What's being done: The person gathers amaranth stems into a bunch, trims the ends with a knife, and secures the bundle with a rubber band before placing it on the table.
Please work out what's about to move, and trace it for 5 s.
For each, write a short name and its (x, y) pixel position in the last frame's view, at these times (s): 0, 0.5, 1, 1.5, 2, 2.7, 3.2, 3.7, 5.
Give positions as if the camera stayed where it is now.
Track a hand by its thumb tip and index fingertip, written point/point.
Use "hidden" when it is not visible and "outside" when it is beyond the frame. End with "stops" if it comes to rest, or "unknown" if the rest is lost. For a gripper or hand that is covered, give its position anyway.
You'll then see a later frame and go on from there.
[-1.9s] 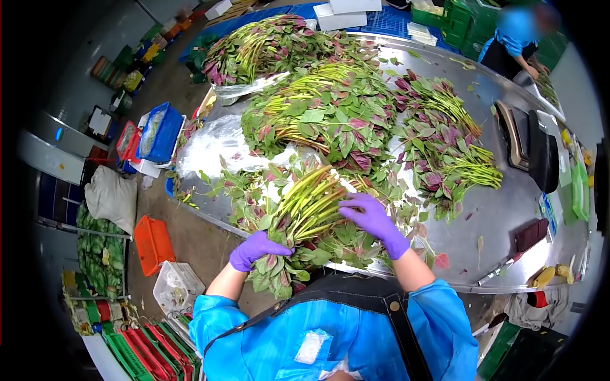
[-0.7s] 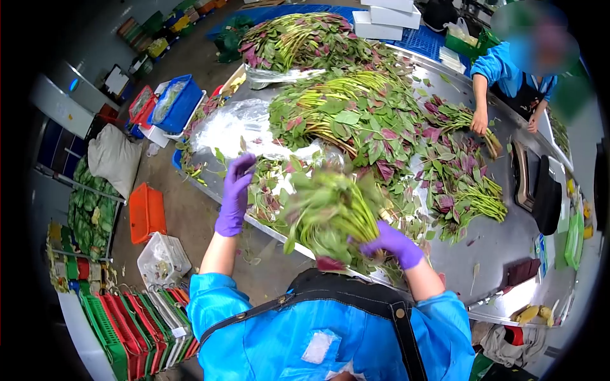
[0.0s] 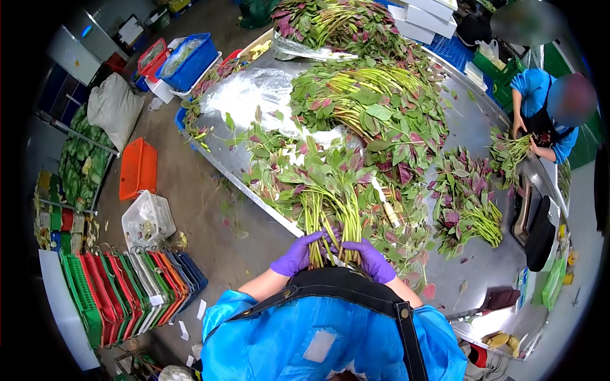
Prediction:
leafy amaranth bunch: (331, 202) (336, 191) (355, 151) (331, 198) (329, 205) (319, 209) stops
left hand: (321, 233)/(332, 229) (301, 235)/(305, 232) (290, 197)/(295, 190) (331, 231)/(339, 224) (336, 242)/(351, 233) (337, 252)/(340, 235) (332, 254)/(341, 240) (333, 257)/(340, 238) (336, 255)/(335, 234)
right hand: (343, 246)/(337, 240) (367, 234)/(362, 222) (370, 214)/(369, 206) (338, 242)/(333, 233) (338, 259)/(342, 246) (328, 221)/(329, 209) (345, 240)/(344, 227) (352, 265)/(346, 263) (317, 207)/(320, 201)

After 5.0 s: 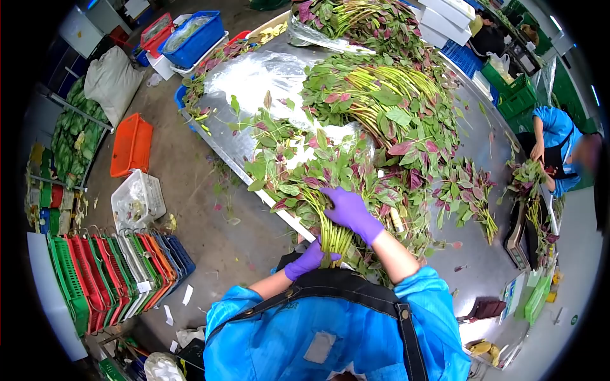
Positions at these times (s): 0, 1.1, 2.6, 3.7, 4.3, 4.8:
left hand: (341, 258)/(340, 235) (341, 252)/(342, 242) (343, 254)/(353, 240) (343, 250)/(350, 235) (322, 236)/(342, 213) (350, 254)/(355, 245)
right hand: (327, 207)/(331, 201) (347, 213)/(342, 207) (346, 230)/(351, 199) (334, 213)/(338, 202) (370, 250)/(371, 243) (342, 243)/(343, 233)

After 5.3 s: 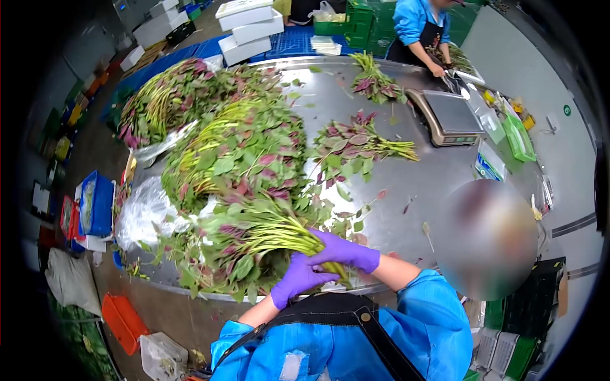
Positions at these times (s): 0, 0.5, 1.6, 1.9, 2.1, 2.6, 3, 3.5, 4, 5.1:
leafy amaranth bunch: (272, 233) (360, 94) (371, 113) (363, 130) (365, 136) stops
curved knife with wooden handle: (290, 229) (290, 229) (290, 229) (290, 229) (290, 229) (290, 229) (290, 229) (291, 226) (293, 223) (377, 219)
pile of loose leaf scraps: (224, 262) (224, 262) (224, 262) (224, 262) (224, 262) (224, 262) (224, 262) (224, 262) (249, 253) (213, 262)
left hand: (334, 277)/(329, 257) (356, 255)/(349, 239) (348, 241)/(343, 232) (349, 241)/(343, 233) (352, 241)/(346, 234) (343, 248)/(337, 238) (351, 257)/(346, 247) (363, 277)/(363, 269) (356, 233)/(358, 222) (295, 288)/(295, 282)
right hand: (308, 260)/(300, 234) (393, 129)/(388, 109) (399, 134)/(395, 122) (391, 140)/(387, 124) (346, 149)/(338, 133) (347, 237)/(340, 225) (325, 218)/(323, 208) (334, 246)/(329, 236) (308, 223)/(307, 209) (400, 229)/(390, 227)

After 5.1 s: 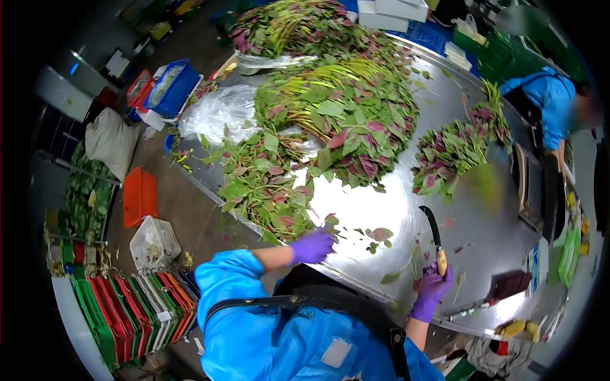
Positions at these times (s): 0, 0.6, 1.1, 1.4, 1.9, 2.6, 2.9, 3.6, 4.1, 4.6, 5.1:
curved knife with wooden handle: (437, 243) (418, 266) hidden hidden hidden hidden hidden hidden hidden hidden hidden
pile of loose leaf scraps: (267, 190) (234, 140) (220, 140) stops
thick-stemmed amaranth bunch: hidden hidden (328, 98) (328, 98) (324, 95) (332, 91) (343, 79) (338, 87) (341, 92) (340, 86) (326, 100)
left hand: (326, 258)/(329, 253) (230, 153)/(238, 148) (265, 144)/(274, 138) (281, 128)/(288, 121) (290, 126)/(294, 117) (298, 120)/(291, 101) (303, 99)/(298, 83) (331, 90)/(330, 81) (331, 93)/(327, 78) (337, 77)/(339, 70) (314, 88)/(323, 83)
right hand: (450, 265)/(442, 258) (429, 280)/(433, 279) (317, 107)/(328, 77) (313, 110)/(319, 77) (316, 105)/(325, 78) (327, 96)/(330, 71) (337, 83)/(340, 64) (330, 87)/(333, 67) (333, 74)/(343, 74) (337, 64)/(339, 69) (314, 76)/(320, 66)

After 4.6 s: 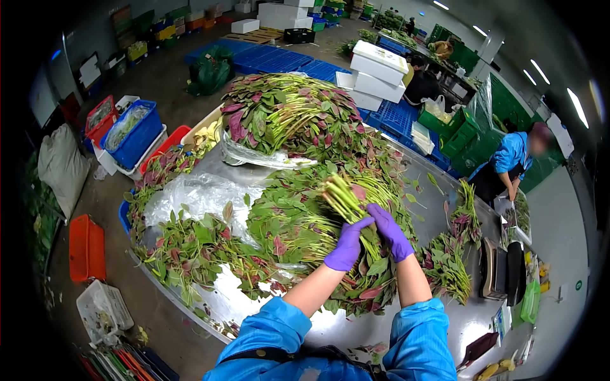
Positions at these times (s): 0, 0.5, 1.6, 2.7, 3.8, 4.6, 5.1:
thick-stemmed amaranth bunch: (358, 221) (345, 241) (348, 330) (319, 352) (306, 357) (346, 374) (334, 369)
left hand: (370, 226)/(369, 215) (345, 236)/(348, 225) (356, 339)/(363, 326) outside/(335, 375) outside outside/(352, 376) outside/(356, 363)
right hand: (370, 208)/(366, 208) (353, 229)/(355, 212) (340, 333)/(367, 276) (322, 346)/(310, 334) (324, 362)/(315, 348) (404, 340)/(419, 328) (406, 357)/(415, 351)

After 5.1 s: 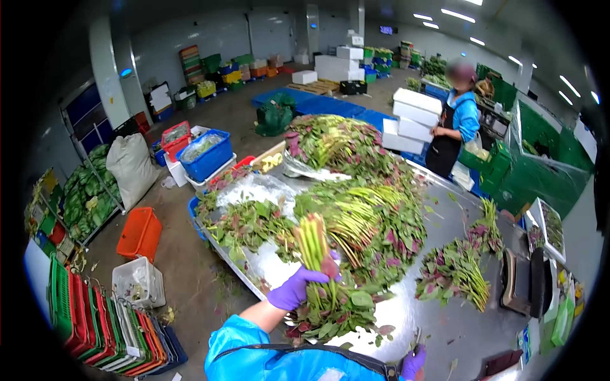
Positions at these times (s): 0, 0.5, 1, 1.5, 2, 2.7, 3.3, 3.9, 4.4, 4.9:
curved knife with wooden handle: (417, 343) hidden hidden hidden hidden hidden (381, 293) (333, 262) (336, 260) (350, 262)
thick-stemmed amaranth bunch: (324, 284) (294, 282) (285, 281) (297, 294) (291, 311) (311, 303) (326, 292) (334, 292) (326, 290) (333, 290)
left hand: (325, 279)/(336, 258) (302, 289)/(309, 271) (292, 283)/(299, 267) (306, 302)/(310, 285) (309, 322)/(306, 312) (326, 316)/(324, 302) (326, 283)/(338, 271) (337, 288)/(348, 275) (335, 294)/(342, 287) (338, 297)/(345, 296)
right hand: (411, 349)/(421, 343) (360, 302)/(361, 296) (325, 290)/(324, 286) (329, 299)/(329, 295) (330, 308)/(330, 306) (341, 320)/(341, 319) (379, 301)/(377, 292) (349, 264)/(349, 259) (343, 267)/(347, 261) (355, 272)/(360, 263)

